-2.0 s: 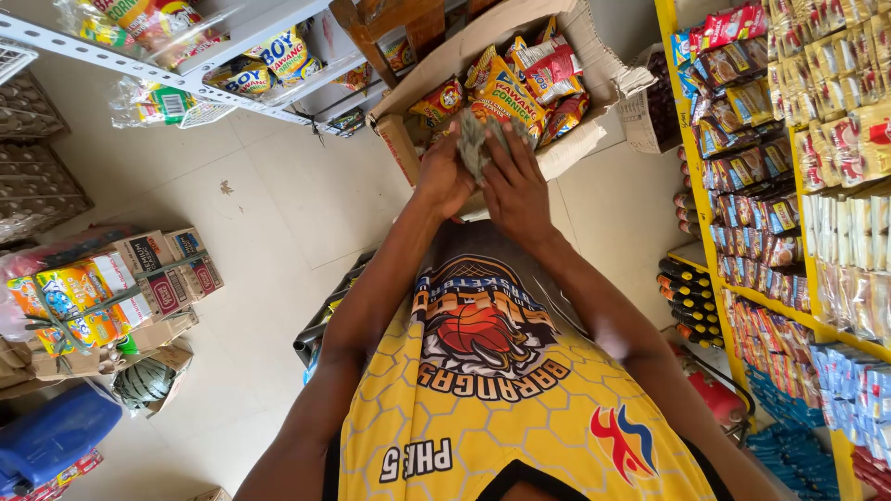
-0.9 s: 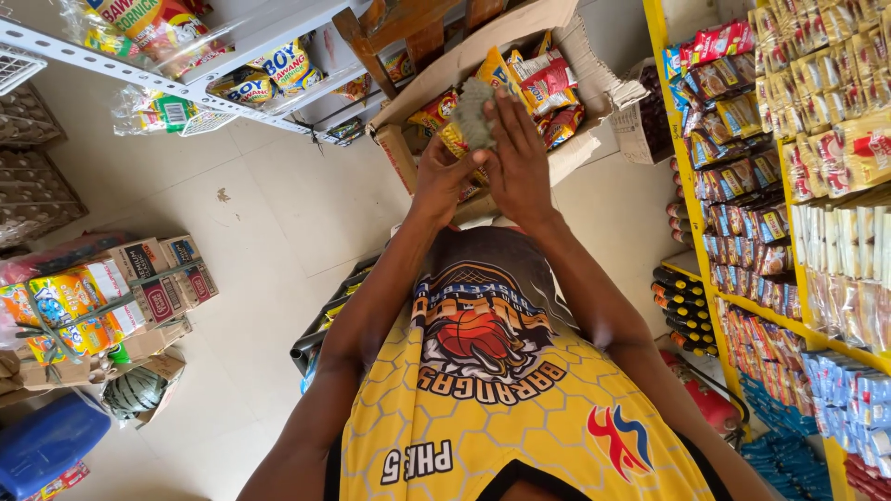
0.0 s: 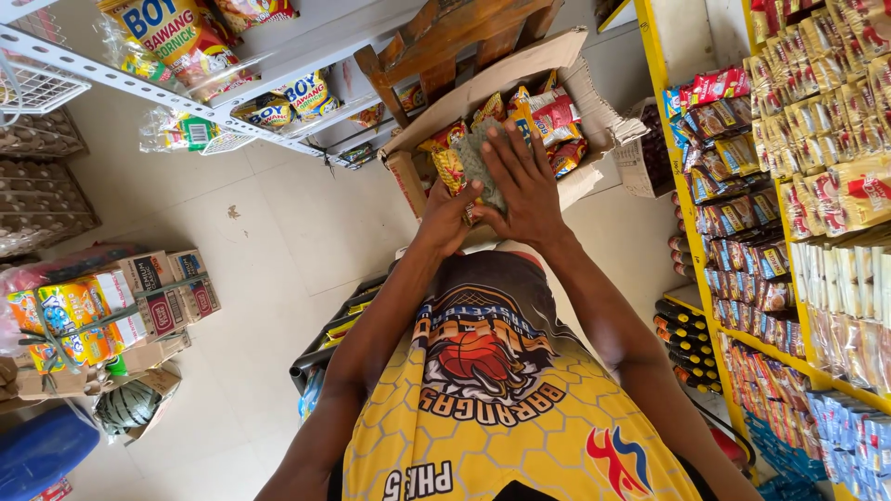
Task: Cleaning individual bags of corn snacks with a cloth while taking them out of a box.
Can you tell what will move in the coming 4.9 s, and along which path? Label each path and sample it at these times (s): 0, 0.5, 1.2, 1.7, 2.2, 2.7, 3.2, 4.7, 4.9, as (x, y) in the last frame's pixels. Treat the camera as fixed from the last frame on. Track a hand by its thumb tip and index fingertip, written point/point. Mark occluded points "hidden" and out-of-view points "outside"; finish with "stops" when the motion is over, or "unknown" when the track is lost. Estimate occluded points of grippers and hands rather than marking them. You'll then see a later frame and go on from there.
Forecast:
yellow and red Boy Bawang snack bag: (471, 159) (483, 165) (485, 196) (481, 182) (488, 177) (482, 176) (471, 177) stops
grey-green cloth: (480, 159) (490, 162) (520, 172) (515, 152) (526, 142) (515, 144) (504, 158) (512, 142) (519, 161)
left hand: (480, 183)/(474, 167) (485, 178)/(485, 165) (496, 221)/(496, 194) (476, 199)/(482, 180) (475, 195)/(490, 193) (473, 191)/(486, 187) (448, 191)/(464, 183) (450, 193)/(463, 183) (443, 193)/(457, 181)
right hand: (464, 212)/(480, 143) (460, 225)/(481, 150) (522, 188)/(512, 157) (512, 180)/(521, 140) (524, 165)/(532, 128) (504, 173)/(520, 133) (503, 189)/(507, 150) (514, 173)/(514, 137) (519, 189)/(523, 159)

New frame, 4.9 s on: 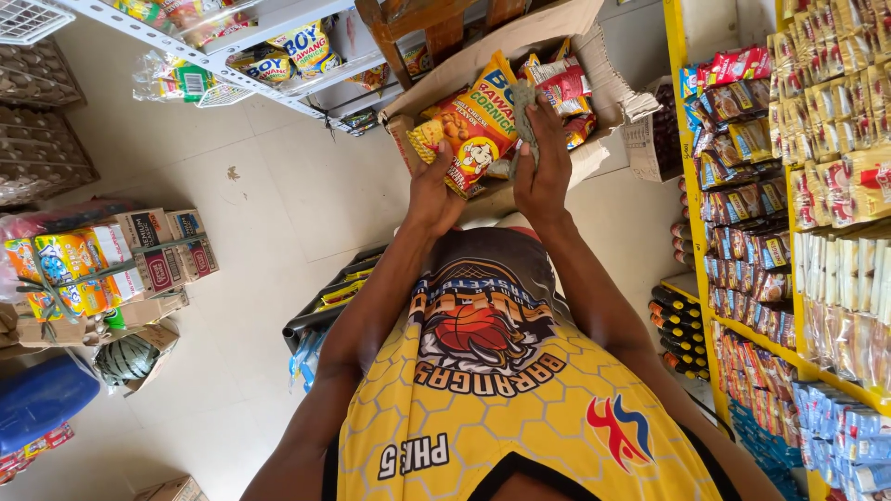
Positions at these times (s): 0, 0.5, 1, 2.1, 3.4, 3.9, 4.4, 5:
yellow and red Boy Bawang snack bag: (472, 128) (475, 142) (472, 124) (448, 122) (446, 117) (453, 133) (436, 115) (452, 124)
grey-green cloth: (525, 111) (494, 97) (531, 85) (464, 106) (467, 84) (498, 97) (456, 91) (502, 103)
left hand: (443, 145)/(459, 135) (475, 154)/(488, 142) (445, 145)/(459, 136) (451, 143)/(466, 134) (446, 135)/(462, 124) (423, 132)/(446, 126) (426, 119)/(451, 106) (421, 126)/(447, 120)
right hand: (523, 143)/(528, 109) (492, 131)/(489, 97) (542, 102)/(530, 75) (458, 156)/(467, 107) (453, 127)/(464, 76) (505, 96)/(503, 85) (448, 132)/(455, 89) (511, 107)/(513, 74)

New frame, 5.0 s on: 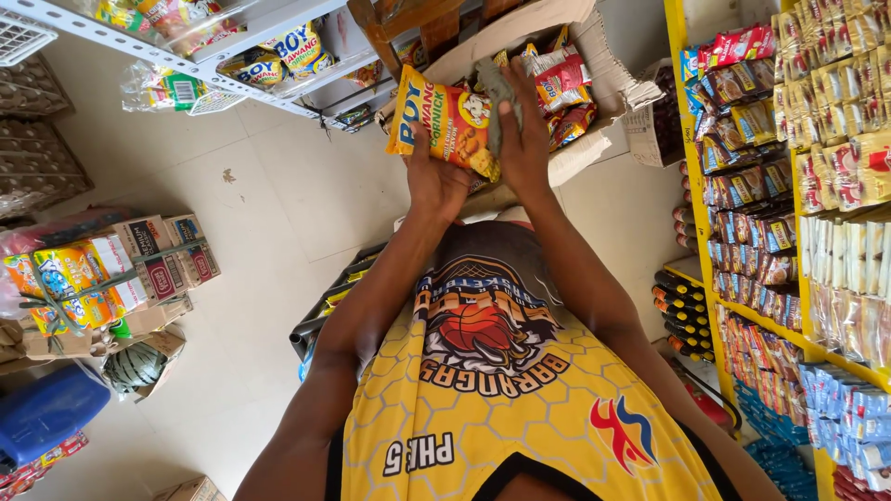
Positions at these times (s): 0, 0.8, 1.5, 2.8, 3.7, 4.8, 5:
yellow and red Boy Bawang snack bag: (444, 122) (474, 131) (464, 120) (475, 134) (474, 134) (467, 132) (469, 126)
left hand: (413, 126)/(439, 118) (467, 136)/(477, 139) (453, 116)/(458, 118) (463, 131)/(471, 129) (465, 127)/(476, 128) (450, 130)/(460, 134) (458, 120)/(464, 127)
right hand: (503, 104)/(504, 70) (499, 87)/(491, 103) (492, 137)/(493, 88) (500, 104)/(511, 62) (502, 129)/(518, 83) (490, 142)/(506, 88) (476, 162)/(483, 110)

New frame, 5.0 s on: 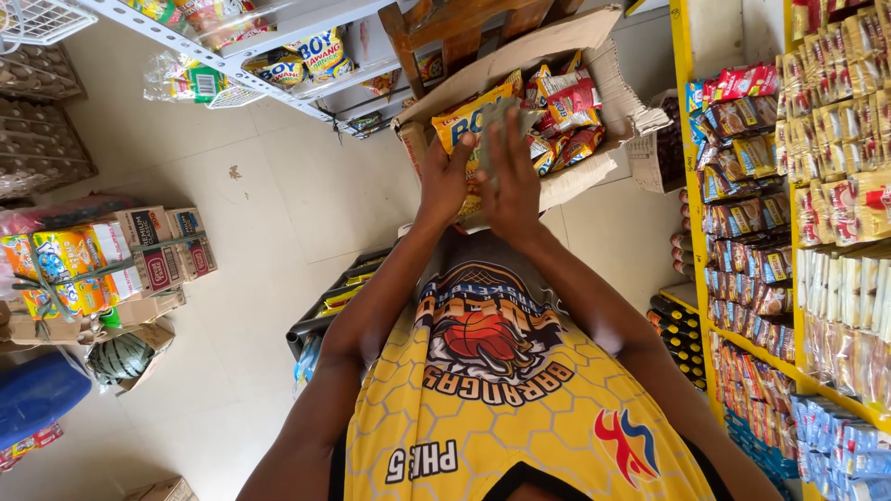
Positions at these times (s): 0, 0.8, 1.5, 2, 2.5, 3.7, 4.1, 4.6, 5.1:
yellow and red Boy Bawang snack bag: (477, 136) (469, 141) (483, 149) (489, 149) (477, 164) (478, 163) (486, 169) (471, 158) (464, 130)
grey-green cloth: (498, 128) (498, 120) (520, 136) (527, 154) (512, 121) (512, 116) (521, 108) (503, 123) (487, 149)
left hand: (467, 130)/(473, 137) (470, 139)/(475, 135) (476, 140)/(479, 137) (471, 131)/(461, 122) (500, 194)/(494, 153) (495, 178)/(495, 151) (492, 166)/(498, 158) (463, 144)/(474, 143) (445, 127)/(457, 126)
right hand: (482, 171)/(492, 122) (475, 171)/(479, 129) (515, 148)/(528, 106) (509, 157)/(524, 124) (503, 175)/(503, 124) (509, 160)/(499, 121) (516, 141)/(512, 112) (500, 175)/(488, 142) (466, 200)/(460, 163)

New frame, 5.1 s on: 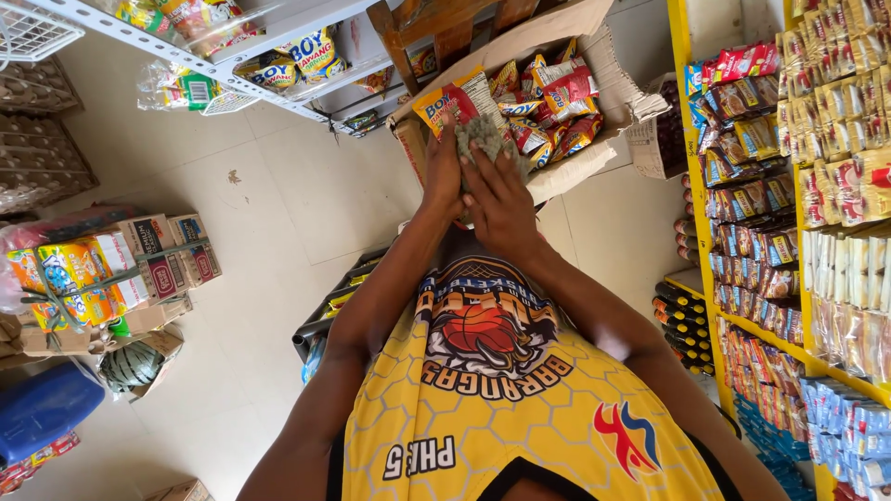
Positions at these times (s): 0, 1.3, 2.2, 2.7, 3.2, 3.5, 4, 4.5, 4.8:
yellow and red Boy Bawang snack bag: (461, 122) (471, 144) (464, 149) (495, 147) (460, 149) (459, 167) (458, 167) (467, 141) (464, 162)
grey-green cloth: (483, 142) (456, 167) (493, 138) (537, 148) (452, 166) (486, 104) (473, 107) (438, 153) (488, 91)
left hand: (441, 121)/(454, 119) (414, 109)/(453, 123) (466, 128)/(465, 128) (492, 136)/(477, 119) (411, 113)/(463, 134) (415, 124)/(465, 142) (428, 126)/(476, 144) stops
right hand: (464, 195)/(457, 157) (459, 225)/(438, 191) (487, 176)/(490, 133) (528, 136)/(536, 113) (470, 210)/(444, 186) (487, 149)/(485, 105) (478, 160)/(463, 112) (444, 207)/(422, 166) (491, 130)/(485, 91)

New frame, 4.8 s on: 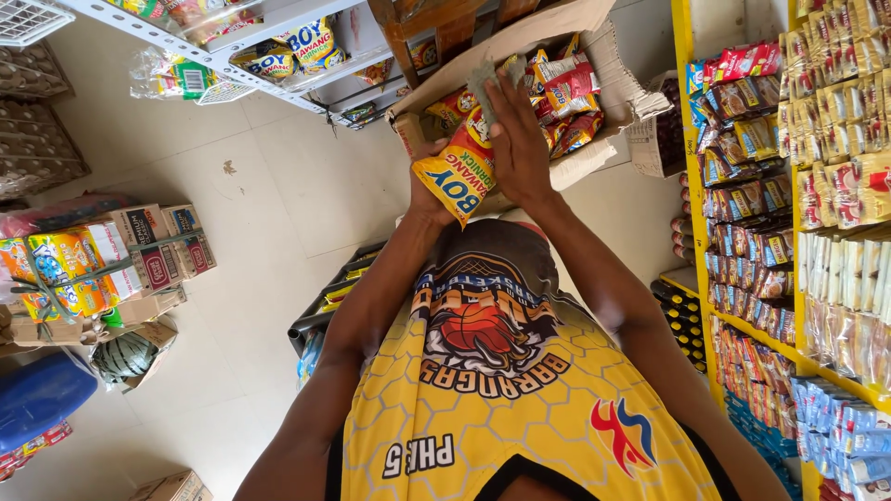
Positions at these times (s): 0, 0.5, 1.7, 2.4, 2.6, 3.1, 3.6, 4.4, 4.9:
grey-green cloth: (491, 86) (483, 104) (447, 140) (450, 137) (501, 90) (473, 113) (439, 156) (475, 114) (436, 157)
left hand: (430, 124)/(475, 139) (427, 125)/(472, 137) (438, 121)/(477, 130) (442, 125)/(479, 131) (441, 130)/(476, 136) (449, 126)/(483, 131) (451, 128)/(483, 131) (451, 135)/(480, 137) (455, 134)/(481, 133)
right hand: (494, 126)/(489, 86) (495, 160)/(473, 114) (456, 192)/(436, 148) (465, 188)/(444, 144) (503, 131)/(500, 92) (483, 164)/(468, 118) (448, 206)/(425, 166) (488, 161)/(472, 117) (447, 217)/(426, 171)

